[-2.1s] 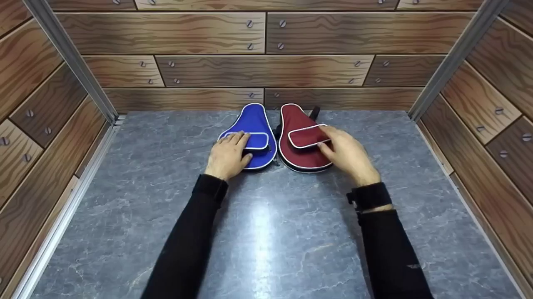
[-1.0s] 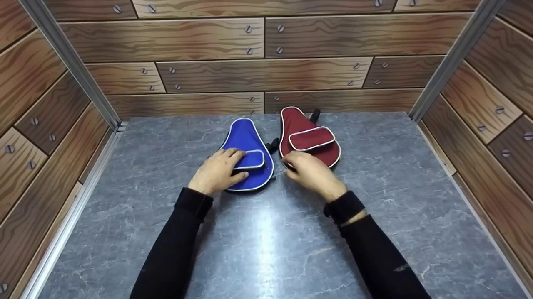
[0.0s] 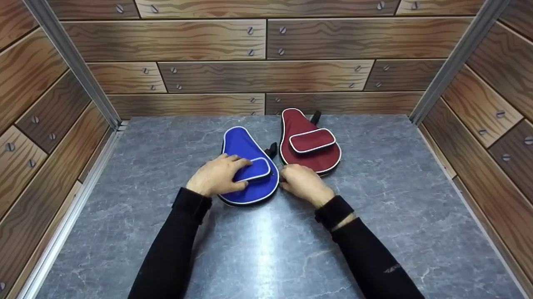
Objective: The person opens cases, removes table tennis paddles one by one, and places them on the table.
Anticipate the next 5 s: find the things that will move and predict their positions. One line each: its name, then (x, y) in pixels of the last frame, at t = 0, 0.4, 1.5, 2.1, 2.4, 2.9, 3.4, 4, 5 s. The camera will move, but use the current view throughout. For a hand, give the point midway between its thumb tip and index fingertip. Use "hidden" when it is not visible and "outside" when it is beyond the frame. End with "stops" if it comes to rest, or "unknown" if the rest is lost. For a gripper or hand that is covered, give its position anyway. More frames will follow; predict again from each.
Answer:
left hand: (258, 177) (258, 177) (256, 166) (256, 167) (256, 167) (257, 169) (258, 173) (255, 173) (236, 172)
right hand: (290, 188) (293, 184) (291, 184) (288, 192) (283, 196) (285, 191) (291, 183) (295, 178) (296, 181)

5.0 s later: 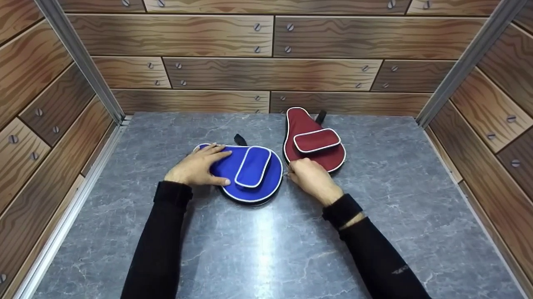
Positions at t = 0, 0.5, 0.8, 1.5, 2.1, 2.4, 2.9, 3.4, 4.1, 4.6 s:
left hand: (239, 171) (240, 170) (240, 169) (241, 164) (241, 164) (242, 164) (245, 166) (248, 173) (249, 183) (260, 181)
right hand: (299, 181) (298, 181) (296, 181) (290, 186) (283, 192) (287, 188) (294, 183) (297, 179) (301, 176) (302, 177)

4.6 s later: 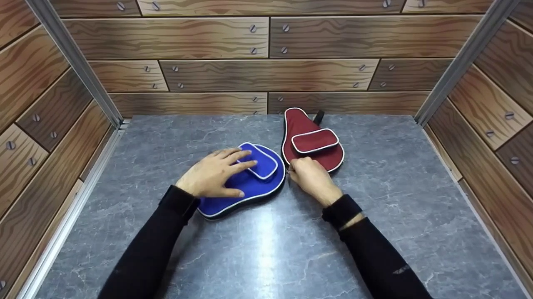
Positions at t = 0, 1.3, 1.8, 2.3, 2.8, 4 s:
left hand: (258, 183) (265, 184) (265, 179) (267, 174) (268, 170) (271, 163)
right hand: (301, 178) (297, 181) (293, 182) (290, 183) (287, 185) (280, 191)

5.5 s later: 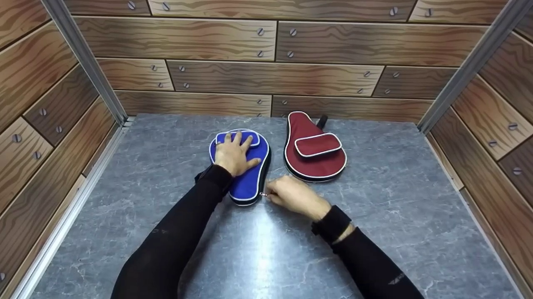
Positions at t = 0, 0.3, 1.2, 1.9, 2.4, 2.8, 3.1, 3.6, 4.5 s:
left hand: (264, 153) (264, 152) (255, 156) (244, 165) (247, 168) (253, 176) stops
right hand: (275, 200) (276, 203) (284, 195) (292, 188) (298, 182) (299, 182) (299, 182) (299, 184) (294, 185)

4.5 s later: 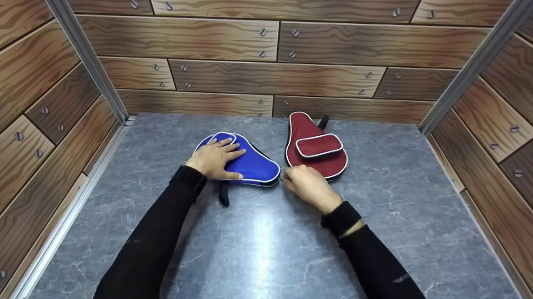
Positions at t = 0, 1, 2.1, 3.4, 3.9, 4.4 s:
blue table tennis paddle case: hidden (238, 161) hidden (254, 163) stops
right hand: (295, 185) (281, 194) (288, 180) (279, 191) (282, 190) (291, 187)

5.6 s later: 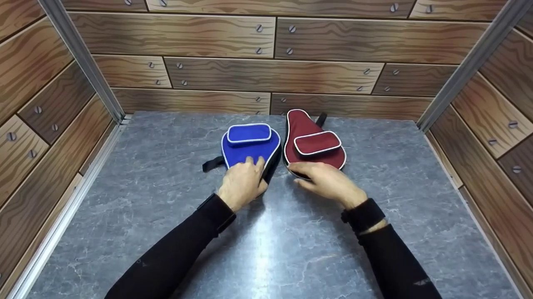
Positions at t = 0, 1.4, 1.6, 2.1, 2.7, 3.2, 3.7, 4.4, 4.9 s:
blue table tennis paddle case: (252, 157) (238, 156) (235, 156) (229, 157) (225, 159) (220, 161) (220, 161) (225, 178) (225, 190)
left hand: (269, 172) (234, 138) (226, 133) (209, 132) (214, 150) (222, 167) unknown
right hand: (298, 177) (297, 179) (297, 179) (296, 180) (288, 186) (278, 190) (275, 192) (286, 204) (289, 216)

